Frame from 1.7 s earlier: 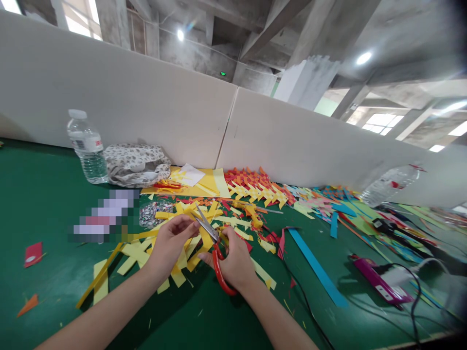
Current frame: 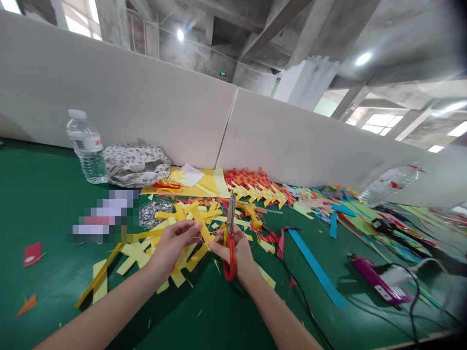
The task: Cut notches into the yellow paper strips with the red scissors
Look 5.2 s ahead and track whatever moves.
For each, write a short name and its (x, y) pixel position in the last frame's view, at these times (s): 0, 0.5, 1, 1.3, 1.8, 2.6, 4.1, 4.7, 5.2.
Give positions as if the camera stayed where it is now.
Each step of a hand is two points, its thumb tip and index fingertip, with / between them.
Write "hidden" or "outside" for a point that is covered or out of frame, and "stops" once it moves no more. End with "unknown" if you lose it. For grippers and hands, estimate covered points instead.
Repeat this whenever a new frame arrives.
red-handled scissors: (230, 238) (227, 240) (216, 245) (215, 243) (222, 243) (236, 233) (234, 236) (266, 228) (269, 226)
chain of yellow paper strips: (203, 229) (201, 231) (205, 237) (205, 237) (205, 233) (204, 227) (203, 244) (198, 222) (196, 239)
left hand: (201, 225)/(202, 227) (197, 221)/(197, 220) (203, 225)/(202, 225) (202, 226)/(202, 225) (203, 226)/(203, 226) (205, 229)/(202, 230) (208, 235)/(212, 232) (196, 222)/(195, 225) (217, 225)/(224, 226)
right hand: (209, 246)/(222, 234) (208, 246)/(221, 236) (207, 252)/(221, 235) (207, 251)/(221, 238) (208, 248)/(222, 241) (218, 234)/(230, 229) (215, 240)/(225, 232) (252, 219)/(258, 222) (258, 217)/(264, 223)

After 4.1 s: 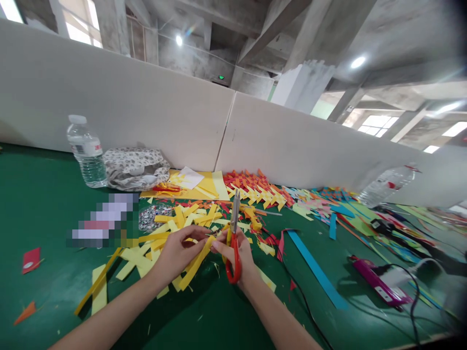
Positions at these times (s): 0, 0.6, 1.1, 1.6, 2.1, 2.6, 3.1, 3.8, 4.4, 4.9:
red-handled scissors: (233, 239) (266, 230) (269, 228) (269, 228) (261, 228) (237, 234) (239, 232) (242, 230) stops
chain of yellow paper strips: (203, 248) (197, 225) (195, 242) (195, 239) (188, 221) (222, 235) (217, 226) (216, 223) (212, 233) (212, 232)
left hand: (208, 239)/(212, 235) (196, 225)/(195, 229) (217, 228)/(223, 228) (225, 201)/(228, 201) (192, 179)/(191, 175) (218, 223)/(226, 219) (214, 221)/(217, 211) (210, 217)/(200, 215) (199, 236)/(198, 231) (199, 237)/(198, 231)
right hand: (214, 243)/(225, 235) (251, 222)/(257, 225) (257, 220)/(264, 225) (255, 221)/(262, 225) (249, 222)/(256, 226) (219, 238)/(232, 229) (221, 236)/(235, 229) (225, 235)/(238, 227) stops

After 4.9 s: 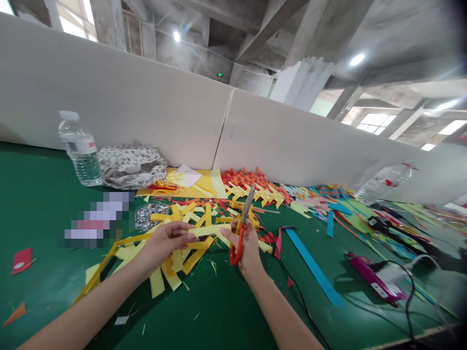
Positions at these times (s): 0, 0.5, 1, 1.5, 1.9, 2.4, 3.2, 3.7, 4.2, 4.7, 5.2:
red-handled scissors: (242, 227) (242, 228) (246, 226) (239, 230) (240, 232) (229, 239) (215, 246) (214, 249) (214, 247) (226, 241) (220, 242)
chain of yellow paper strips: (209, 230) (209, 230) (211, 234) (215, 232) (215, 238) (199, 232) (187, 223) (190, 224) (190, 222) (195, 227) (195, 232)
left hand: (195, 235)/(194, 229) (194, 231)/(193, 230) (199, 241)/(194, 244) (206, 245)/(197, 248) (210, 259)/(208, 263) (204, 246)/(199, 246) (192, 226)/(189, 228) (195, 229)/(193, 231) (195, 231)/(192, 231) (199, 236)/(197, 237) (190, 224)/(187, 223)
right hand: (223, 232)/(237, 224) (224, 230)/(237, 223) (228, 226)/(241, 222) (222, 230)/(233, 226) (220, 234)/(232, 228) (210, 248)/(220, 237) (206, 256)/(217, 234) (204, 259)/(215, 238) (203, 258)/(218, 246) (206, 247)/(218, 239) (204, 253)/(217, 242)

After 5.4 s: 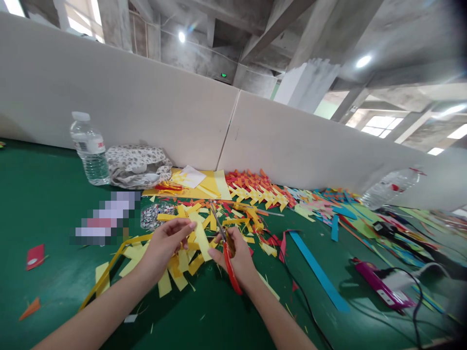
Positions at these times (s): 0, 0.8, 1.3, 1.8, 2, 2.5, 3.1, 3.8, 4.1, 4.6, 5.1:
left hand: (196, 225)/(193, 224) (202, 231)/(200, 230) (202, 231)/(200, 230) (202, 231)/(200, 230) (202, 231)/(200, 231) (197, 226)/(195, 225) stops
right hand: (211, 253)/(221, 239) (209, 256)/(220, 240) (210, 255)/(222, 243) (208, 255)/(223, 247) (210, 253)/(224, 249) (211, 252)/(221, 235) (208, 255)/(220, 239) (207, 257)/(222, 247) (211, 252)/(225, 246) (208, 254)/(219, 238) (206, 256)/(221, 246)

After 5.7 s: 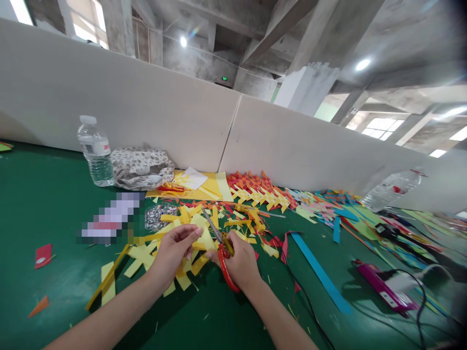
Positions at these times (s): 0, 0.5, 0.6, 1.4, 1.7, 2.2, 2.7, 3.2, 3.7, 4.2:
red-handled scissors: (222, 248) (251, 230) (245, 234) (233, 237) (232, 239) (229, 242) (233, 242) (241, 236) (246, 233) (234, 240)
chain of yellow paper strips: (205, 237) (206, 240) (206, 240) (205, 228) (204, 232) (202, 233) (209, 253) (211, 242) (209, 232) (201, 235)
left hand: (203, 229)/(200, 230) (200, 228)/(198, 229) (201, 228)/(198, 229) (195, 222)/(194, 222) (209, 238)/(205, 240) (205, 234)/(202, 236) (210, 253)/(208, 258) (205, 239)/(203, 245) (194, 227)/(194, 225) (190, 218)/(189, 217)
right hand: (212, 251)/(226, 248) (235, 226)/(243, 225) (227, 234)/(236, 230) (215, 246)/(225, 236) (213, 250)/(223, 238) (211, 254)/(221, 241) (212, 253)/(224, 239) (221, 242)/(233, 235) (227, 233)/(238, 230) (215, 250)/(226, 239)

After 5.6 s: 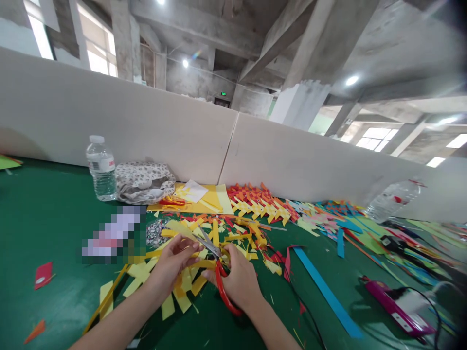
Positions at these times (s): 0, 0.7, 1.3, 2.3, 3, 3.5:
right hand: (213, 271)/(223, 254) (211, 274)/(222, 257) (213, 274)/(223, 258) (211, 276)/(224, 265) stops

